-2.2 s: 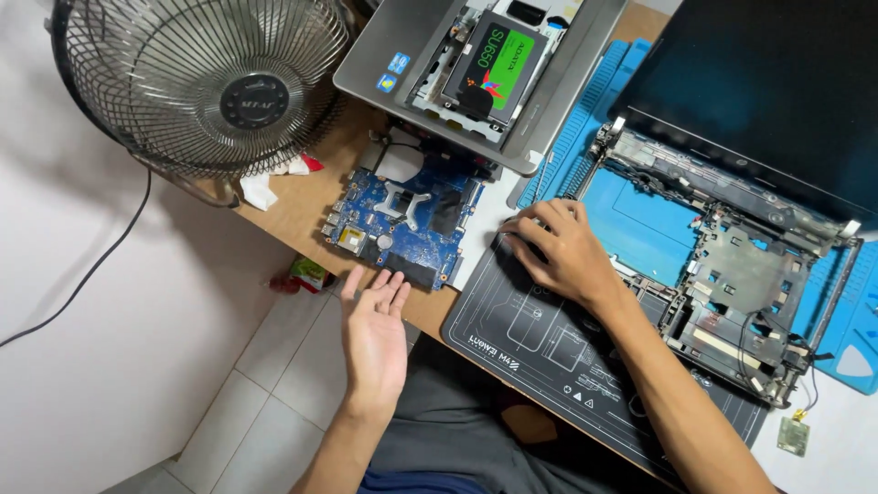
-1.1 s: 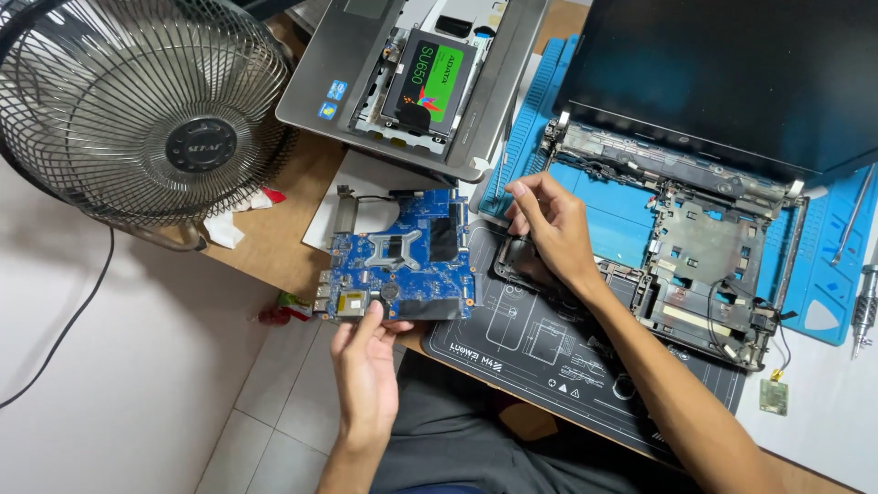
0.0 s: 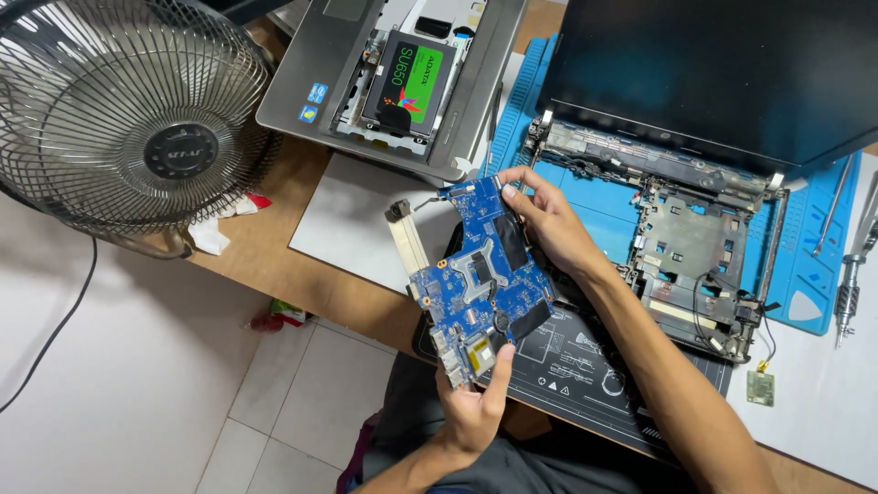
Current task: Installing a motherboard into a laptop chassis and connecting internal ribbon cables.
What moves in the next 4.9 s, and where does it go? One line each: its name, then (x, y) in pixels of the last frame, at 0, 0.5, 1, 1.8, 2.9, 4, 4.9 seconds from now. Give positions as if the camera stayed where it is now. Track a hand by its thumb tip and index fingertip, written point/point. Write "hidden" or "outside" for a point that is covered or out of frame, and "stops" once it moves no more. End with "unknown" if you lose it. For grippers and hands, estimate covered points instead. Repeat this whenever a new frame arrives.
blue laptop motherboard: (483, 281) (504, 283) (503, 281) (535, 251) (609, 259) (579, 254) (576, 252)
left hand: (503, 348)/(474, 315) (485, 288)/(483, 268) (528, 189)/(517, 174) (567, 126)/(575, 114) (558, 108)/(568, 116) (565, 126)/(571, 121) (564, 158)/(567, 155)
right hand: (503, 188)/(492, 188) (507, 182)/(493, 176) (519, 179)/(506, 170) (572, 152)/(557, 143) (664, 185)/(657, 175) (655, 191)/(650, 182) (658, 192)/(652, 184)

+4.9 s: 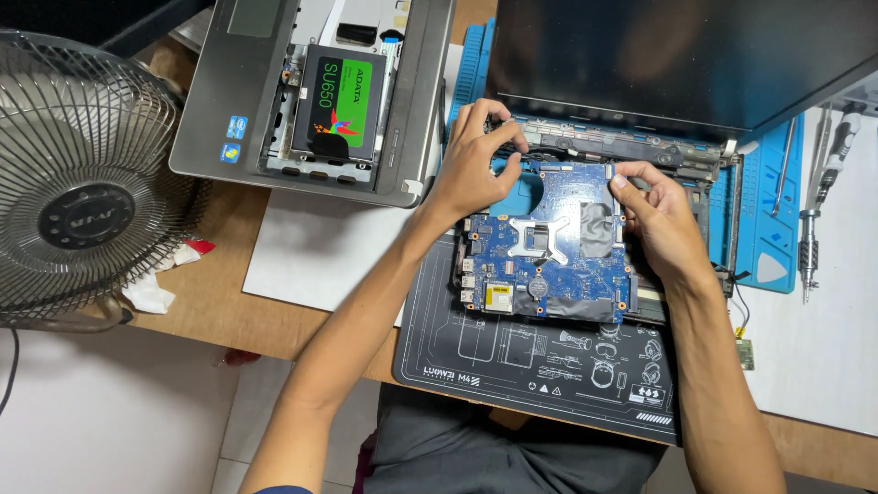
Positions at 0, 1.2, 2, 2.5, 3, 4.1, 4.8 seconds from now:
black display cable with connector: (540, 156) (545, 149) (540, 150) (549, 148) (534, 114) (535, 153) (538, 154)
left hand: (517, 156)/(520, 153) (518, 155)/(529, 156) (505, 132)/(527, 128) (519, 142)/(532, 154) (508, 133)/(531, 123) (493, 148)/(501, 157) (493, 148)/(504, 160)

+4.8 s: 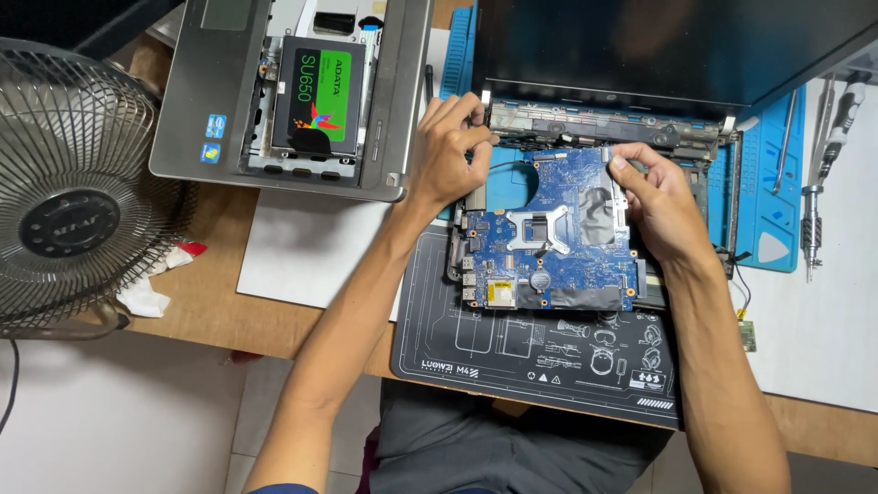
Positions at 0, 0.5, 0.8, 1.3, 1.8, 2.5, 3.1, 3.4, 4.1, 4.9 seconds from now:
blue laptop motherboard: (546, 239) (545, 238) (546, 238) (546, 240) (545, 240) (545, 231) (540, 223) (539, 223) stops
black display cable with connector: (525, 140) (525, 139) (525, 138) (526, 138) (528, 102) (521, 106) (519, 72) stops
left hand: (480, 136)/(492, 148) (480, 140)/(495, 148) (479, 139)/(498, 144) (475, 139)/(497, 142) (488, 137)/(516, 121) (513, 139)/(518, 149) (482, 99)/(503, 94) (484, 99)/(507, 96) stops

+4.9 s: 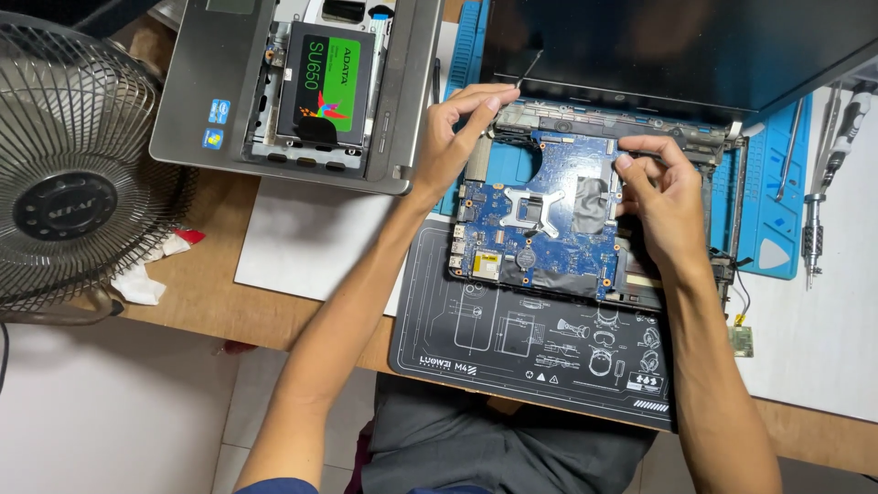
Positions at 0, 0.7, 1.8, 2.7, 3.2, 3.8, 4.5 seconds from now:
black display cable with connector: (530, 67) (553, 99) (574, 118) (564, 125) (564, 126) (534, 113) (528, 151)
left hand: (499, 101)/(518, 95) (526, 129)/(543, 110) (551, 125)/(590, 127) (567, 130)/(574, 135) (570, 125)/(593, 129) (538, 118)/(541, 122) (519, 152)/(531, 138)
right hand: (617, 159)/(621, 147) (623, 158)/(626, 143) (619, 160)/(625, 144) (620, 156)/(616, 153) (624, 157)/(619, 155) (618, 159)/(616, 156) (588, 167)/(591, 154)

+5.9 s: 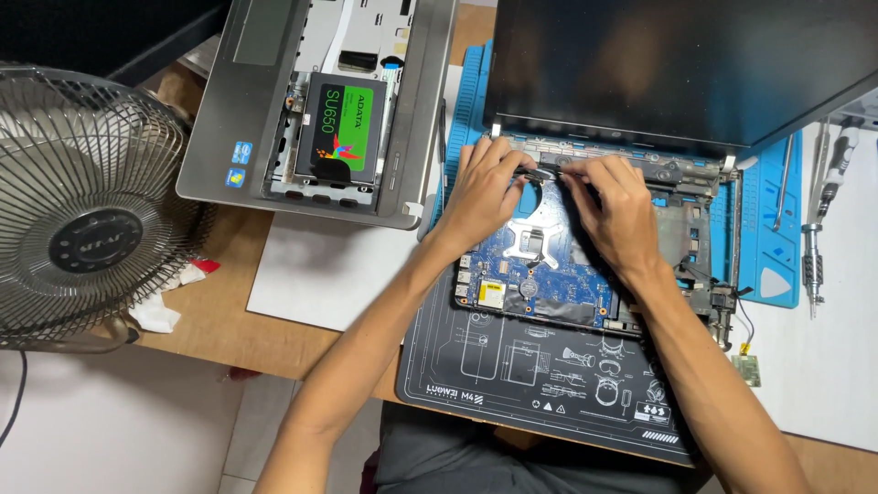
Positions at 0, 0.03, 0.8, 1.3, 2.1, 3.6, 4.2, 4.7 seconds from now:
left hand: (520, 179)/(528, 171) (521, 179)/(529, 171) (524, 176)/(530, 170) (523, 177)/(531, 170) (521, 178)/(532, 173) (523, 180)/(531, 172) (521, 180)/(531, 171) (503, 178)/(538, 152)
right hand: (566, 177)/(562, 172) (566, 177)/(562, 173) (578, 176)/(574, 172) (576, 175)/(571, 172) (585, 190)/(574, 183) (569, 178)/(571, 180) (589, 178)/(581, 179) (570, 181)/(574, 179)

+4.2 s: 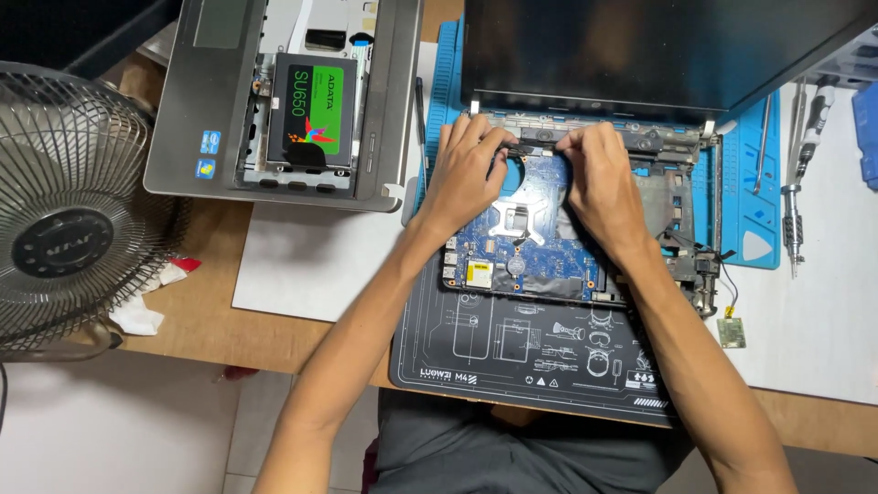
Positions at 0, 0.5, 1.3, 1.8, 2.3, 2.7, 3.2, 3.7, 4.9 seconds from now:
left hand: (502, 156)/(511, 146) (483, 154)/(517, 125) (448, 138)/(462, 128) (449, 139)/(454, 140) (469, 157)/(467, 143) (468, 136)/(472, 120) (474, 133)/(472, 123) (471, 139)/(470, 125) (465, 134)/(472, 125)
right hand: (570, 150)/(562, 152) (551, 154)/(555, 152) (545, 148)/(547, 147) (498, 158)/(500, 143) (520, 130)/(516, 121) (524, 125)/(522, 120) (523, 126)/(521, 119) (516, 131)/(515, 124) (506, 132)/(500, 120)

